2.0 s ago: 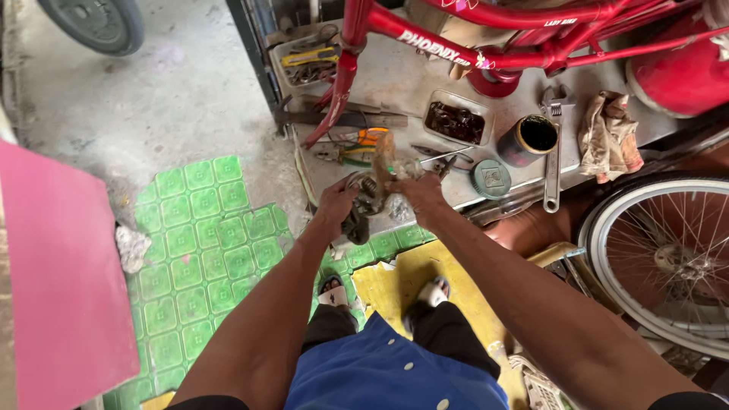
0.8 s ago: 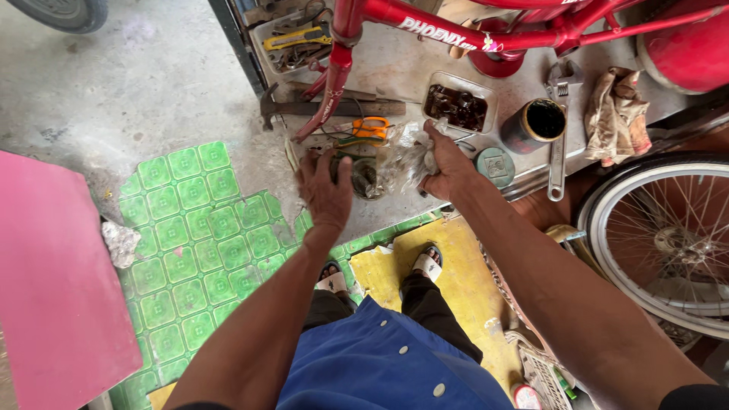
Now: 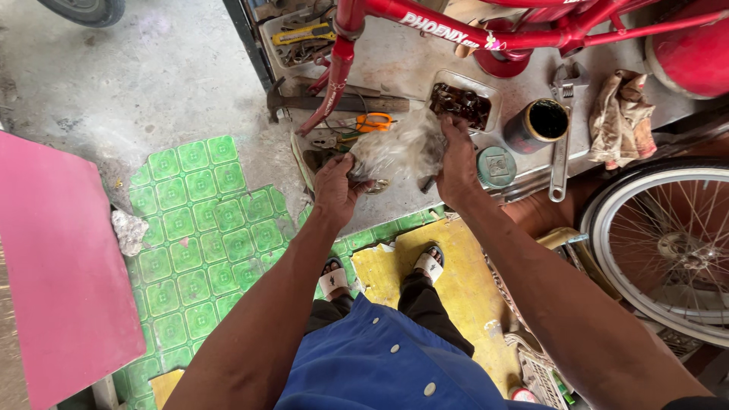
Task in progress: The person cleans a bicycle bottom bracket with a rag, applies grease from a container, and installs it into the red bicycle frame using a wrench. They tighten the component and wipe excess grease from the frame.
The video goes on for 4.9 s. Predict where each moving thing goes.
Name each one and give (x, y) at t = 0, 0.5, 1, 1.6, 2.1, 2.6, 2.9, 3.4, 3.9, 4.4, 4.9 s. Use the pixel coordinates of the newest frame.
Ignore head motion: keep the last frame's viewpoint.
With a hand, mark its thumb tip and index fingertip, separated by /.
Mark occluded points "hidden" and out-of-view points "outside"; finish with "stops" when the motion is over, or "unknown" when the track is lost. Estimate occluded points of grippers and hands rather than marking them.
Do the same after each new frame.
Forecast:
translucent plastic bag: (395, 153) (394, 151) (389, 169) (381, 155) (374, 167) (370, 169) (369, 163) (368, 160) (383, 161) (355, 178) (374, 182)
metal ball bearing ring: hidden hidden hidden hidden hidden hidden hidden hidden (424, 129) (467, 150) (457, 165)
left hand: (349, 152)/(353, 154) (366, 141)/(379, 144) (359, 158)/(357, 160) (365, 148)/(361, 146) (363, 155)/(351, 144) (357, 178)/(373, 175) (364, 180)/(364, 170) (364, 187)/(363, 163) (380, 170)/(376, 162) (395, 150)/(392, 141) (445, 161)/(438, 153)
right hand: (439, 120)/(437, 122) (418, 112)/(403, 129) (408, 155)/(426, 141) (401, 153)/(399, 145) (398, 180)/(380, 168) (379, 172)/(375, 174) (377, 175)/(374, 173) (376, 174)/(373, 171) (434, 126)/(431, 127) (478, 147)/(476, 148) (459, 166)/(458, 164)

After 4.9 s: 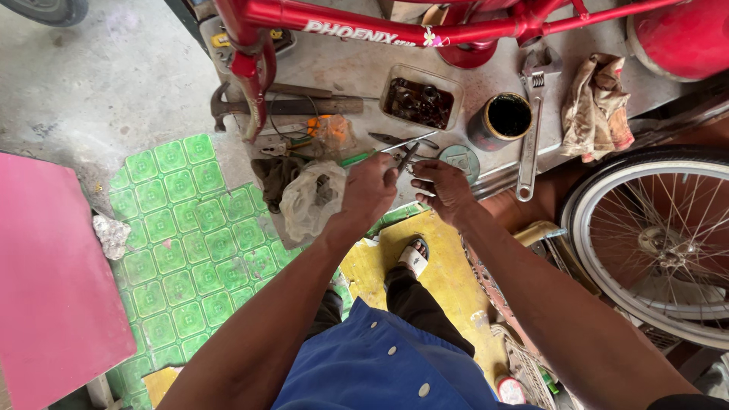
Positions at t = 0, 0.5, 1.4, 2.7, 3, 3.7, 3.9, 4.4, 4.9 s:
black bottom bracket spindle: (403, 163) (405, 162) (464, 114) (516, 56) (522, 52) (525, 46) (523, 49) (515, 67) (529, 62)
metal ball bearing ring: (413, 169) (432, 168) (486, 91) (518, 47) (520, 45) (521, 41) (520, 44) (516, 48) (523, 47)
left hand: (396, 167)/(390, 158) (408, 180)/(397, 166) (451, 130)/(448, 117) (511, 74)/(502, 50) (515, 75)/(516, 32) (524, 57)/(512, 55) (516, 61)/(509, 58) (512, 59)/(510, 62) (519, 54)/(521, 62)
right hand: (415, 169)/(415, 167) (442, 164)/(440, 163) (501, 85)/(493, 85) (532, 49)/(518, 63) (522, 49)/(515, 62) (536, 48)/(530, 47) (530, 56)/(530, 49) (534, 75)/(525, 59) (544, 63)/(533, 54)

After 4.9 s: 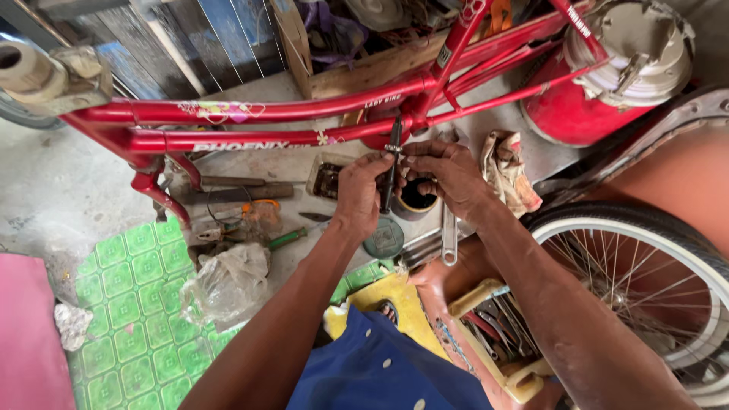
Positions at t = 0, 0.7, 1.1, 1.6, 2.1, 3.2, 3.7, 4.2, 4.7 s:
black bottom bracket spindle: (391, 164) (384, 170) (379, 175) (383, 178) (380, 180) (375, 183) (371, 182) (376, 181) (395, 169)
metal ball bearing ring: (393, 149) (389, 153) (382, 160) (386, 164) (383, 165) (380, 170) (375, 169) (381, 169) (402, 156)
thin flat grease applicator: hidden hidden hidden (428, 211) (435, 209) (427, 195) (418, 198) (430, 191) (449, 160)
left hand: (389, 156)/(394, 161) (380, 160)/(388, 165) (374, 165)/(382, 170) (378, 169)/(385, 173) (376, 172)/(379, 175) (376, 177)/(380, 179) (374, 178)/(373, 178) (383, 180)/(382, 178) (399, 164)/(402, 166)
right hand: (412, 161)/(405, 153) (401, 176)/(397, 168) (411, 191)/(406, 184) (429, 206)/(425, 200) (429, 211)/(428, 204) (438, 197)/(433, 196) (422, 200)/(419, 195) (451, 196)/(449, 196) (475, 173)/(474, 168)

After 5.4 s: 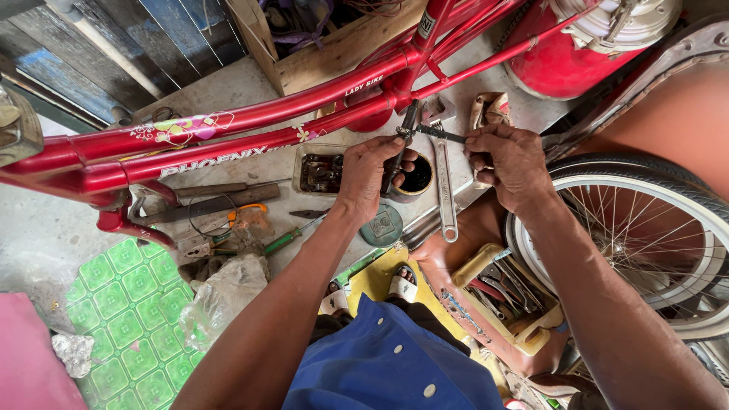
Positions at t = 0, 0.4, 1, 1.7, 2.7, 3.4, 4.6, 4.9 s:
black bottom bracket spindle: (399, 148) (397, 148) (397, 148) (401, 147) (408, 137) stops
metal ball bearing ring: (404, 132) (403, 132) (403, 132) (406, 131) (413, 121) stops
thin flat grease applicator: (445, 136) (442, 136) (447, 136) (443, 136) (447, 130) (456, 124) (454, 134) (459, 130)
left hand: (399, 142)/(407, 146) (391, 126)/(403, 146) (387, 124)/(403, 143) (391, 124)/(407, 144) (396, 111)/(415, 131) (391, 110)/(417, 128) (394, 110)/(413, 128) (398, 111)/(414, 128)
right hand: (472, 143)/(472, 142) (469, 144)/(468, 142) (473, 140)/(472, 143) (471, 141)/(470, 144) (478, 134)/(475, 134) (485, 135)/(483, 126) (475, 147)/(474, 134) (492, 139)/(488, 131)

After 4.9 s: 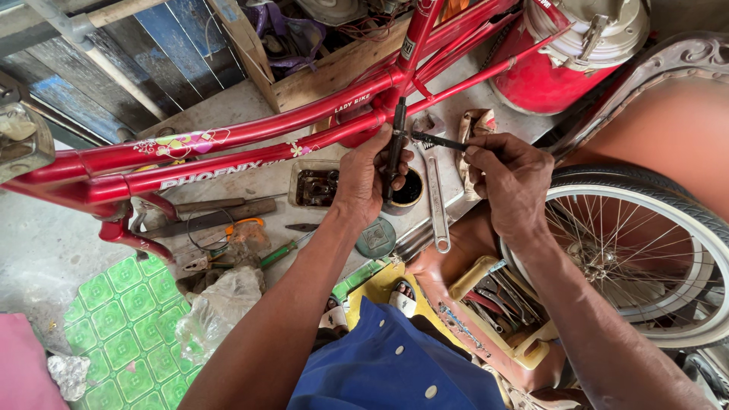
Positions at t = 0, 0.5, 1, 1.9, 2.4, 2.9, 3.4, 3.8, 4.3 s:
black bottom bracket spindle: (394, 148) (398, 152) (399, 152) (403, 152) (406, 154) (382, 159) (366, 171) (365, 169) (373, 168)
metal ball bearing ring: (398, 133) (402, 137) (403, 137) (408, 137) (410, 139) (387, 144) (369, 156) (371, 155) (378, 155)
thin flat grease applicator: (442, 142) (450, 141) (448, 141) (443, 145) (440, 149) (418, 182) (402, 177) (407, 180) (435, 163)
left hand: (385, 126)/(402, 142) (389, 131)/(406, 147) (394, 131)/(405, 148) (398, 133)/(407, 150) (396, 135)/(408, 151) (373, 140)/(386, 156) (355, 150)/(370, 164) (357, 149)/(371, 163) (366, 149)/(379, 164)
right hand: (473, 151)/(469, 143) (479, 145)/(476, 141) (477, 149)/(474, 145) (472, 151)/(469, 150) (466, 153)/(467, 155) (437, 177)/(431, 174) (415, 172)/(415, 170) (414, 176)/(416, 177) (455, 169)/(454, 169)

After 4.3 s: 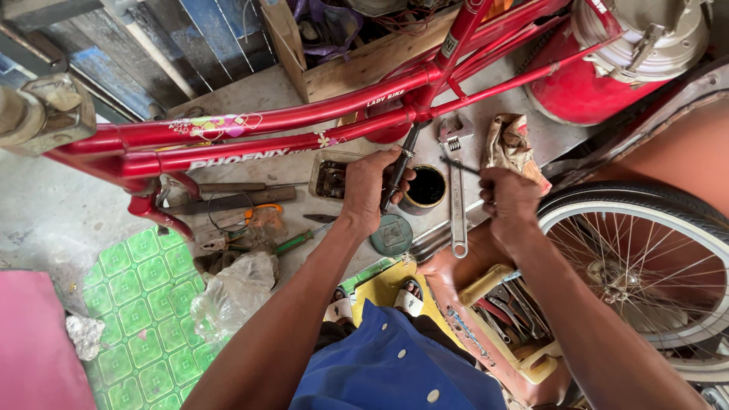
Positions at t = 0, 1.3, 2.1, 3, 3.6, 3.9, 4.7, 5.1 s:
black bottom bracket spindle: (400, 165) (415, 162) (417, 158) (424, 153) (425, 155) (431, 157) (439, 169) (433, 165)
metal ball bearing ring: (407, 153) (421, 148) (422, 144) (428, 138) (430, 140) (436, 142) (448, 156) (442, 151)
thin flat grease applicator: (462, 166) (462, 151) (464, 153) (468, 146) (477, 149) (467, 154) (476, 156) (488, 140)
left hand: (394, 146)/(406, 162) (409, 143)/(419, 160) (409, 139)/(426, 155) (414, 133)/(435, 150) (413, 136)/(437, 155) (418, 135)/(443, 157) (432, 145)/(453, 172) (433, 146)/(441, 167)
right hand: (483, 174)/(482, 174) (488, 160)/(485, 150) (493, 166)/(491, 154) (493, 159)/(492, 151) (505, 159)/(502, 157) (494, 161)/(493, 161) (499, 162)/(498, 162) (522, 158)/(520, 147)

